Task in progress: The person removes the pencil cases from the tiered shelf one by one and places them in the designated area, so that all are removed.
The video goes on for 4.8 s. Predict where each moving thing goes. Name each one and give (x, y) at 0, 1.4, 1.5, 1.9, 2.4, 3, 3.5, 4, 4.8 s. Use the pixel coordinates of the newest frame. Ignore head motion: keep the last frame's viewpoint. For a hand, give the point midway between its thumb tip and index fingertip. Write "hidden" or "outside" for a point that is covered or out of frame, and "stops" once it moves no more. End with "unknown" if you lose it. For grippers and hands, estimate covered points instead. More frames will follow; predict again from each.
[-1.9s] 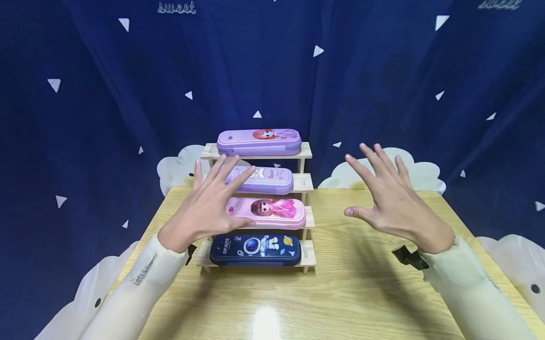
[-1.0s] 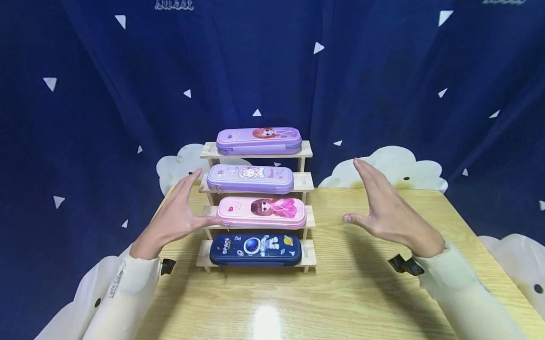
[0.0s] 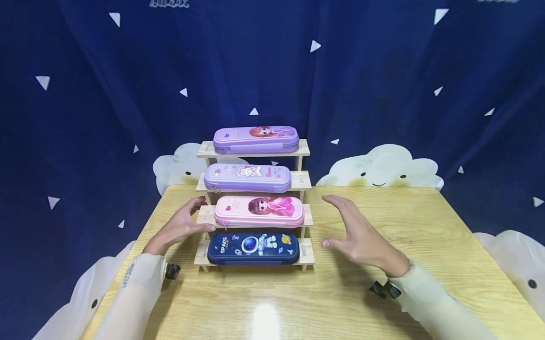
navy astronaut pencil case: (254, 247) (254, 247) (254, 247) (253, 250) (252, 251) (256, 255) (274, 210) (321, 165) (360, 165)
right hand: (324, 219) (292, 249) (289, 250) (279, 251) (276, 251) (281, 254) (305, 217) (346, 179) (377, 180)

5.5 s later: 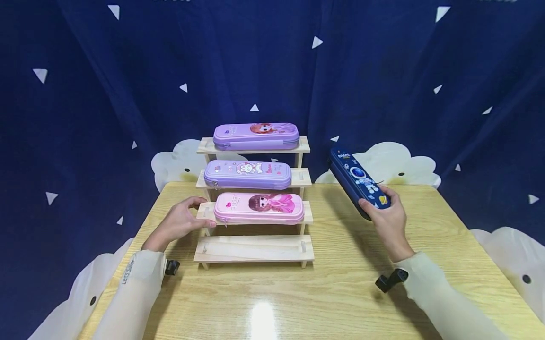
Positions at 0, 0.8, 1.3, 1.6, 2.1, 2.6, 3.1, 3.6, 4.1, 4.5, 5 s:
navy astronaut pencil case: (359, 180) (343, 205) (337, 211) (333, 215) (329, 215) (326, 219) stops
right hand: (373, 193) (358, 214) (349, 222) (345, 228) (341, 231) (373, 182) (361, 148) (339, 154) (316, 171) (301, 190) (293, 201)

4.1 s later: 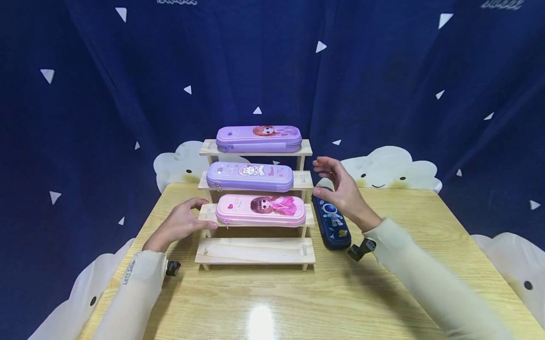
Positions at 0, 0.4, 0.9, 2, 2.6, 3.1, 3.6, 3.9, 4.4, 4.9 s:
pink princess pencil case: (261, 209) (261, 209) (261, 211) (260, 211) (260, 213) (264, 218) (268, 215) (275, 206) (304, 179) (350, 158)
right hand: (318, 174) (303, 192) (295, 203) (285, 213) (285, 217) (289, 222) (297, 221) (305, 212) (334, 188) (373, 171)

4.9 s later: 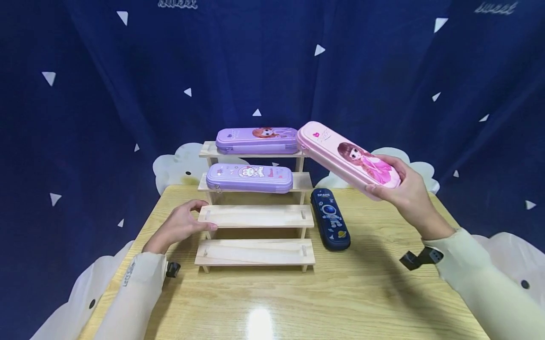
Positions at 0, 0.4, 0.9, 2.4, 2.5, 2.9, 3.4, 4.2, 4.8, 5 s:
pink princess pencil case: (348, 159) (371, 157) (384, 166) (359, 209) (359, 210) (356, 212) (354, 215) stops
right hand: (372, 172) (391, 172) (402, 179) (372, 220) (370, 220) (366, 223) (363, 225) (368, 218) (391, 168) (388, 150)

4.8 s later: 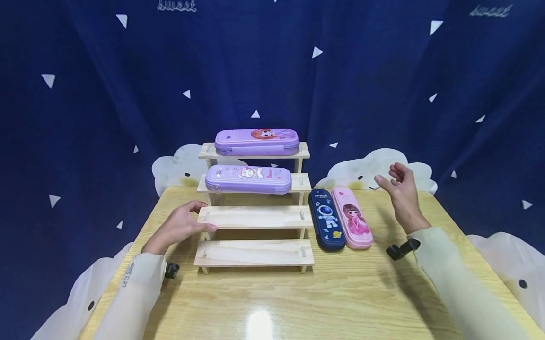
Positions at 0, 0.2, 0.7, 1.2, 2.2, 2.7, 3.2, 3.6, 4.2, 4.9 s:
lavender bunny pencil case: (249, 178) (249, 178) (249, 178) (249, 178) (249, 178) (248, 178) (248, 179) (249, 181) (256, 183) (286, 136)
right hand: (389, 169) (386, 151) (343, 134) (305, 138) (275, 174) (274, 178) (274, 180) (274, 183) (281, 185) (316, 147)

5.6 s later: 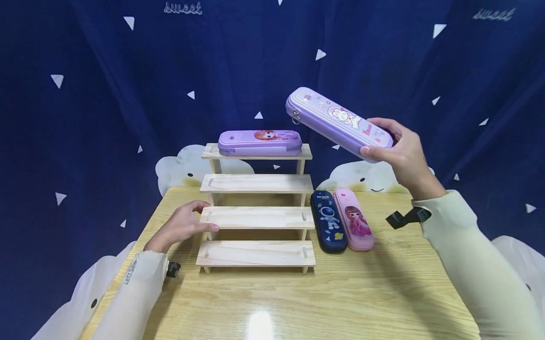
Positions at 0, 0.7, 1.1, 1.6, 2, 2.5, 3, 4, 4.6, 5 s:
lavender bunny pencil case: (339, 123) (383, 138) (402, 147) (408, 167) (405, 182) (394, 199) (388, 204) (377, 215) stops
right hand: (366, 135) (402, 153) (418, 163) (423, 181) (418, 194) (408, 209) unknown

